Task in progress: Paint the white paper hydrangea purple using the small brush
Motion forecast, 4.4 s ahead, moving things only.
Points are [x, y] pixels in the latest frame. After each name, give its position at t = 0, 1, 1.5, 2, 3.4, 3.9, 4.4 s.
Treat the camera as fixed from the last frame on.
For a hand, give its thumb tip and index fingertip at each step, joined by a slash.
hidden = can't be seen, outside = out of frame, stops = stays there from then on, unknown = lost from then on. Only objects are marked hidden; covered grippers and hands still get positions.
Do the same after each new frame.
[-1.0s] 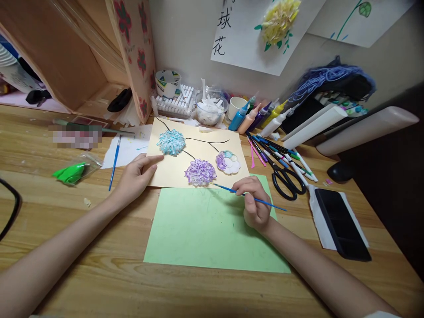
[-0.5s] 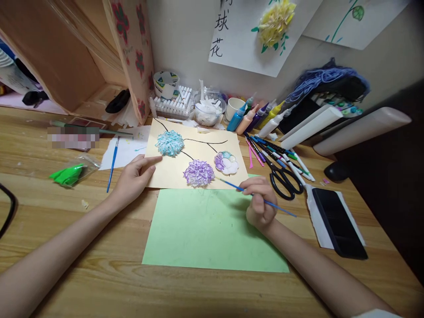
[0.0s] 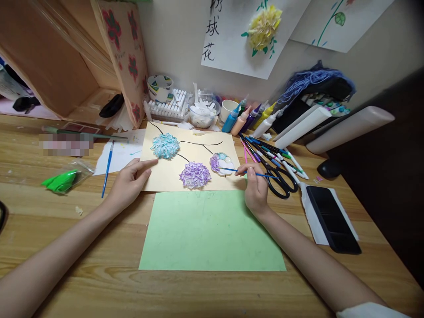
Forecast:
small blue paintbrush: [248, 172] [247, 174] [256, 193] [248, 205] [252, 201] [254, 176] [261, 182]
right hand: [251, 168]/[238, 174] [249, 171]/[236, 176] [257, 189]/[245, 194] [242, 201]/[234, 206] [251, 196]/[241, 199] [255, 171]/[244, 177] [262, 179]/[251, 183]

